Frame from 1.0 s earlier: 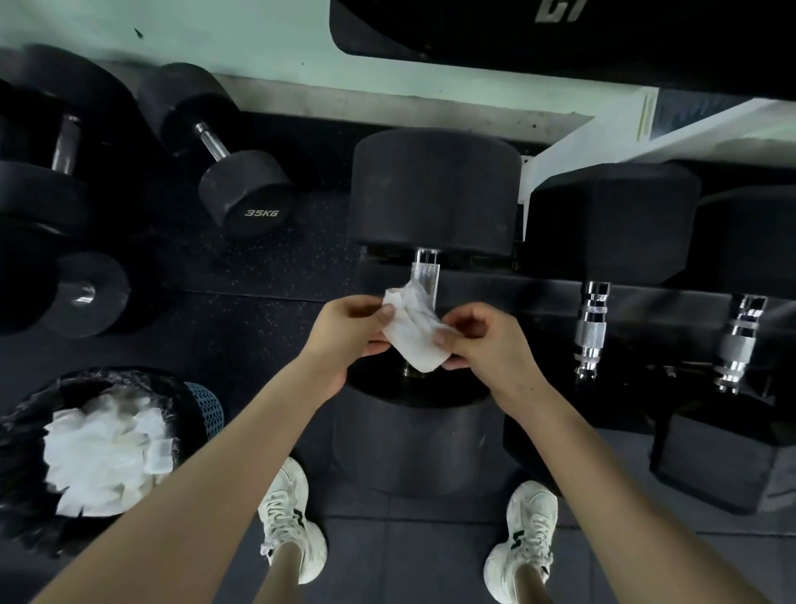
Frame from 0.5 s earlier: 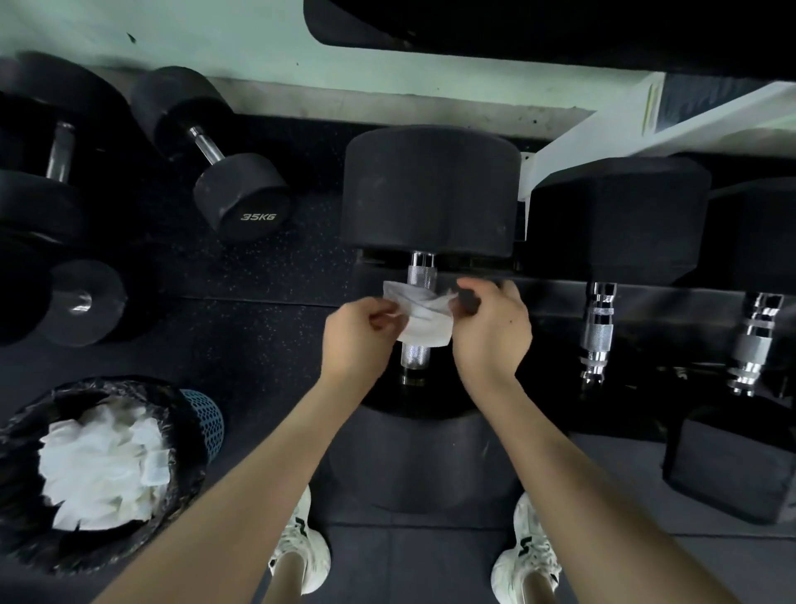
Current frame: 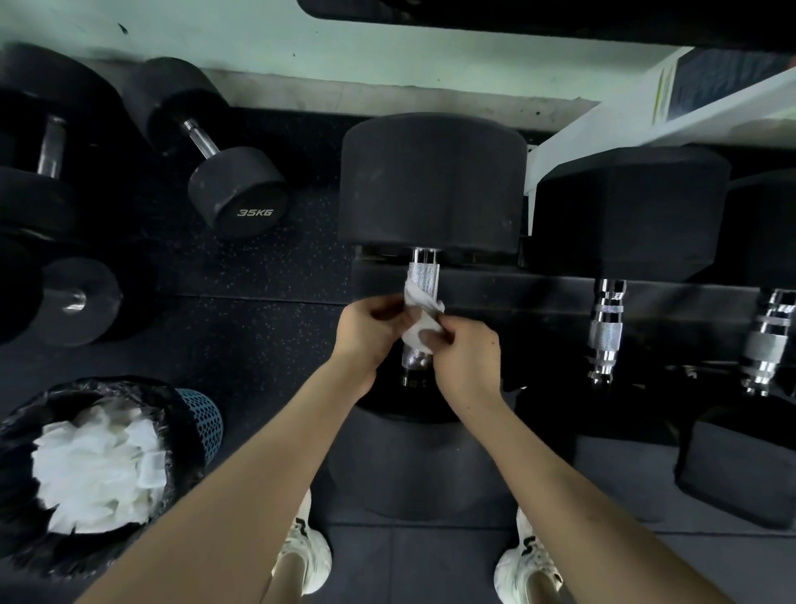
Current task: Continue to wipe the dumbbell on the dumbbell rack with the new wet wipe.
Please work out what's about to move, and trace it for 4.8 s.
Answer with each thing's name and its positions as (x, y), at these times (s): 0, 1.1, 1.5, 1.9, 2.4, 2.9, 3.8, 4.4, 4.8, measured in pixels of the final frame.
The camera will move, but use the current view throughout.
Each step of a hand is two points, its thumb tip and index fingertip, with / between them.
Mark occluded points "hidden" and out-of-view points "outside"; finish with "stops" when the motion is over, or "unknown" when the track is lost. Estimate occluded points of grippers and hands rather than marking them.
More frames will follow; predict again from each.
white wet wipe: (422, 316) (423, 264) (426, 261) (421, 316) (417, 355) (431, 304) (430, 340) (383, 321) (412, 297)
left hand: (420, 310)/(418, 299) (422, 281)/(407, 262) (418, 266)/(407, 263) (421, 292)/(411, 292) (421, 341)/(407, 340) (419, 302)/(410, 291) (420, 328)/(415, 289) (379, 333)/(373, 300) (418, 294)/(403, 281)
right hand: (429, 330)/(425, 343) (443, 279)/(444, 265) (436, 272)/(431, 284) (443, 317)/(434, 332) (432, 343)/(433, 354) (454, 290)/(446, 280) (422, 322)/(418, 344) (384, 312)/(389, 315) (447, 305)/(430, 298)

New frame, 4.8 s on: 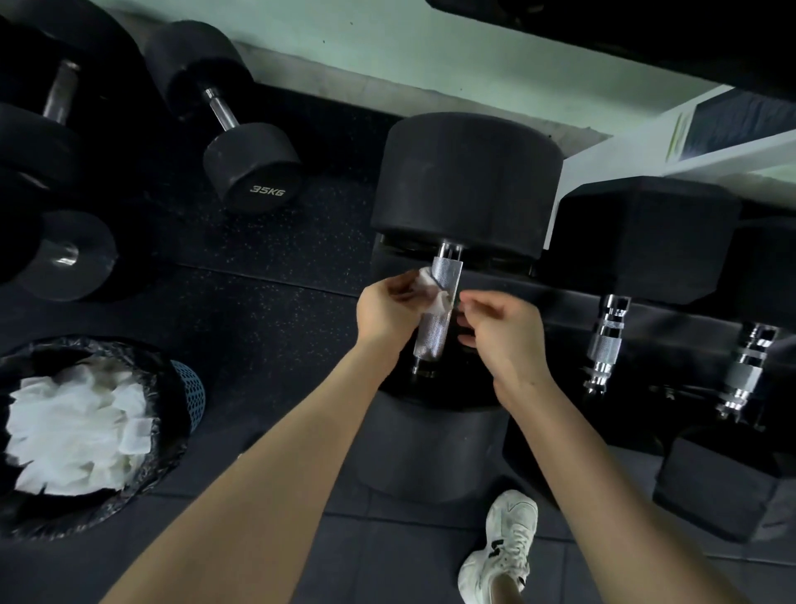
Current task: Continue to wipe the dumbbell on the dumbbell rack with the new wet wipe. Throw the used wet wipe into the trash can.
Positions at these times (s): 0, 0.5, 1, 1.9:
white wet wipe: (432, 290) (440, 293) (419, 353) outside
left hand: (439, 288)/(424, 274) (448, 285)/(430, 265) (433, 339)/(397, 343) outside
right hand: (467, 302)/(454, 292) (485, 315)/(471, 306) (489, 311)/(476, 306) (322, 593)/outside

